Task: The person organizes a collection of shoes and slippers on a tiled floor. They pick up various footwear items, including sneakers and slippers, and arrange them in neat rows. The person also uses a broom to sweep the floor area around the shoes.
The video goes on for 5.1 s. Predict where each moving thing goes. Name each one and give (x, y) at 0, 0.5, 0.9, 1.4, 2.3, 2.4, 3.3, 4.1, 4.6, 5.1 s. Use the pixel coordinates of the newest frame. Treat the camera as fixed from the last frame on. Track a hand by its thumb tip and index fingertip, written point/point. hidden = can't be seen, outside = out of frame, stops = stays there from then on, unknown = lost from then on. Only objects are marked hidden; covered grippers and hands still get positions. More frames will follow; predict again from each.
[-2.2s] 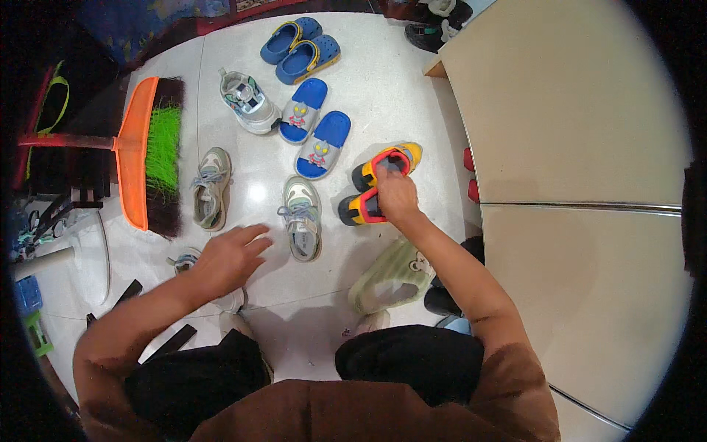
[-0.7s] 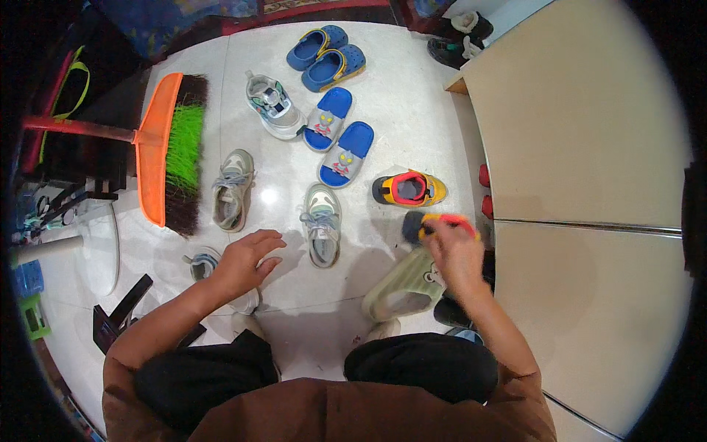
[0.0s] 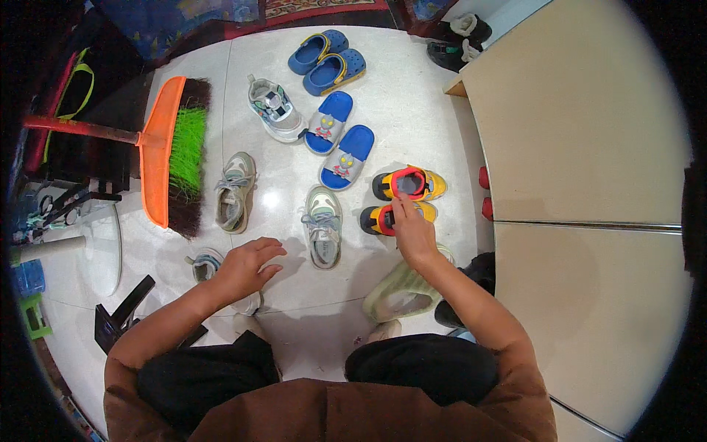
yellow and black kids shoe: (409, 185) (417, 181) (414, 174) (424, 151) (457, 117) (458, 115) (462, 109) stops
yellow and black kids shoe: (397, 218) (401, 215) (415, 208) (426, 190) (462, 145) (466, 145) (478, 147) stops
right hand: (399, 222)/(396, 197) (412, 205)/(413, 190) (415, 202)/(414, 182) (423, 180)/(422, 175) (446, 140)/(465, 124) (450, 142)/(467, 121) (444, 132)/(445, 117) (449, 126)/(449, 112) (455, 143)/(457, 129) (469, 163)/(476, 155)

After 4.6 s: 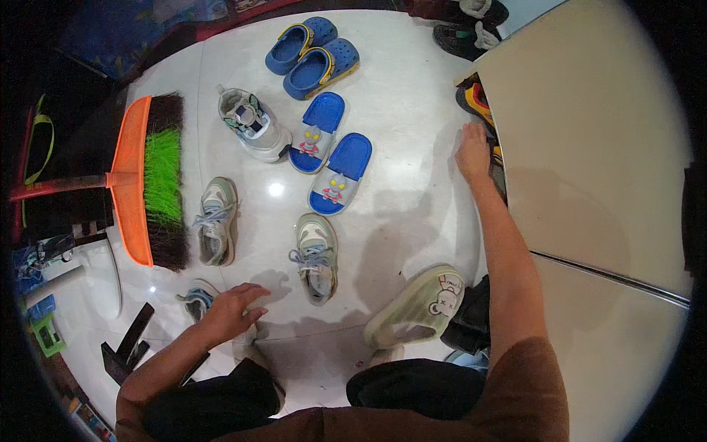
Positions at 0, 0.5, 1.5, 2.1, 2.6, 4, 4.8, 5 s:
pale green bear slipper: (416, 308) (416, 308) (436, 294) (469, 277) hidden (486, 259) stops
left hand: (264, 314)/(267, 294) (265, 315)/(269, 295) (258, 322)/(263, 304) (261, 327)/(264, 308) (257, 322)/(265, 302) (256, 322)/(262, 301) (197, 271)/(193, 268) (186, 295)/(184, 294)
right hand: (467, 143)/(470, 127) (482, 163)/(490, 153) (471, 281)/(474, 261) (432, 296)/(439, 267) (460, 271)/(478, 241) (477, 275)/(492, 251) (345, 280)/(332, 273) (336, 280)/(331, 277)

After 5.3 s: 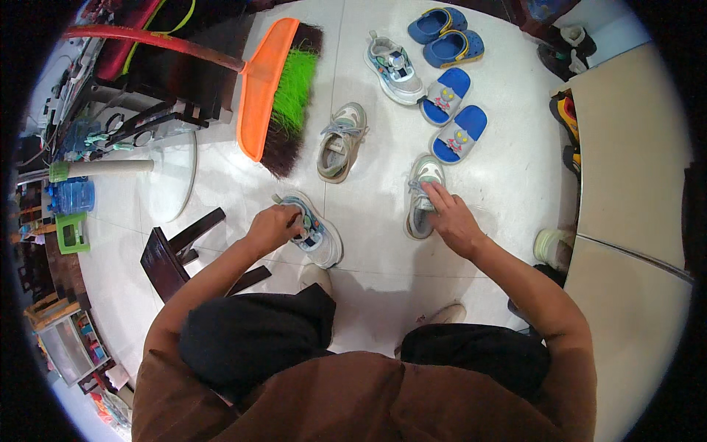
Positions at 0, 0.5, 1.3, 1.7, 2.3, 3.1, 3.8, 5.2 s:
grey-green laced sneaker: (424, 196) (424, 198) (427, 198) (428, 203) (409, 182) (408, 182) (422, 203) (412, 242)
grey-green laced sneaker: (341, 141) (341, 141) (341, 141) (341, 141) (373, 169) (369, 166) (403, 172) (410, 205)
white and blue chunky sneaker: (309, 230) (316, 230) (321, 216) stops
orange broom with red handle: (270, 86) (270, 86) (270, 86) (270, 86) (270, 86) (270, 86) (270, 86) (529, 180)
left hand: (301, 232)/(294, 219) (308, 231)/(299, 212) (353, 80)/(346, 80) (334, 133)/(323, 132) (363, 210)/(360, 202) (373, 226)/(362, 206) (365, 151)/(344, 131) (626, 85)/(605, 49)
right hand: (438, 223)/(438, 222) (433, 219)/(435, 213) (443, 214)/(433, 203) (439, 221)/(438, 213) (407, 193)/(409, 177) (373, 211)/(375, 207) (408, 203)/(410, 199) (548, 91)/(557, 73)

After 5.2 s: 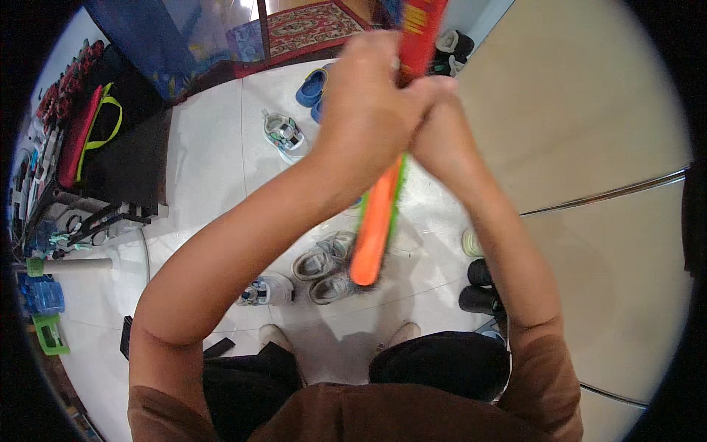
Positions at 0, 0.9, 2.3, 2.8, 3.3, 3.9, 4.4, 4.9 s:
orange broom with red handle: (383, 199) (393, 172) (428, 119) (396, 127) (463, 178) (455, 213) (404, 239) (416, 259)
left hand: (432, 79)/(407, 60) (328, 282)/(339, 255) (327, 287)/(340, 275) (327, 286)/(339, 275) (327, 287)/(340, 273) (331, 284)/(339, 263) (332, 278)/(339, 256) (329, 240)/(325, 211)
right hand: (378, 122)/(386, 102) (380, 144)/(377, 141) (405, 79)/(410, 80) (376, 87)/(377, 86) (456, 147)/(459, 146) (469, 164)/(471, 164) (429, 183)/(430, 184) (440, 197)/(437, 195)

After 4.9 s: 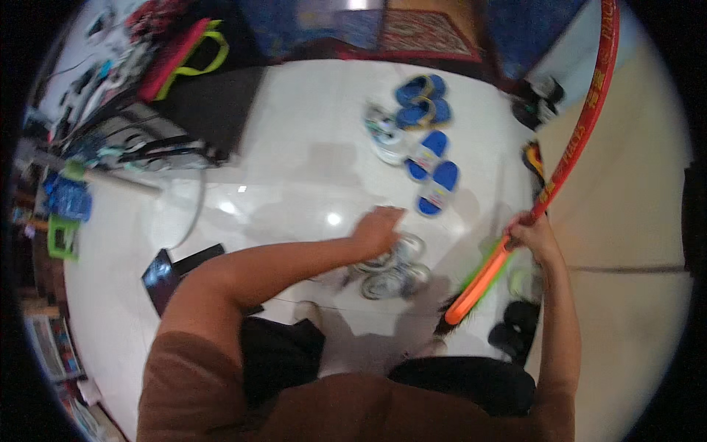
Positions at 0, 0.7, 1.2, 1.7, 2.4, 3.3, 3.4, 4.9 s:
grey-green laced sneaker: (395, 282) (395, 282) (394, 282) (408, 285) (526, 247) (528, 246) (531, 246) (528, 242)
grey-green laced sneaker: (391, 253) (391, 253) (389, 251) (412, 251) (531, 222) (533, 216) stops
white and blue chunky sneaker: (386, 134) (386, 134) (386, 134) (386, 134) (386, 134) (386, 134) (386, 134) (352, 308)
orange broom with red handle: (481, 278) (413, 180) (302, 156) (290, 147) (295, 147) (298, 140) (299, 139) (280, 139)
left hand: (401, 239)/(406, 210) outside (247, 35)/(242, 36) (199, 76)/(205, 45) (215, 68)/(210, 59) (210, 58)/(213, 58) (210, 60)/(213, 60) (186, 85)/(175, 73)
right hand: (514, 229)/(512, 227) (403, 105)/(405, 79) (390, 283)/(386, 269) (420, 276)/(417, 271) (531, 237)/(534, 237) (525, 246)/(525, 231) (525, 249)/(526, 235) (342, 319)/(341, 315)

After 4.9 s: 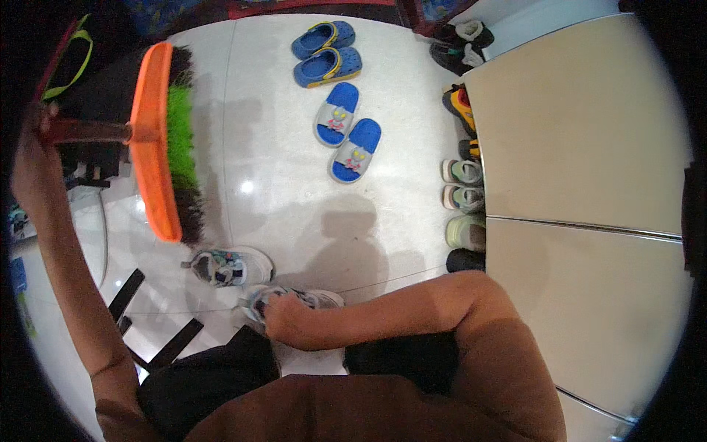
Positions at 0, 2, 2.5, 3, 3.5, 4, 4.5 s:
white and blue chunky sneaker: (231, 267) (282, 249) (418, 140) (425, 111) (426, 122) stops
white and blue chunky sneaker: (287, 305) (288, 292) (428, 176) (435, 139) (436, 147) (453, 145) (453, 145)
orange broom with red handle: (155, 138) hidden (192, 129) (227, 118) (237, 110) (229, 118) (221, 141)
right hand: (281, 320)/(279, 316) (294, 274)/(294, 270) (431, 164)/(431, 161) (437, 126)/(434, 124) (437, 134)/(436, 133) (403, 136)/(401, 124) (338, 131)/(339, 122)

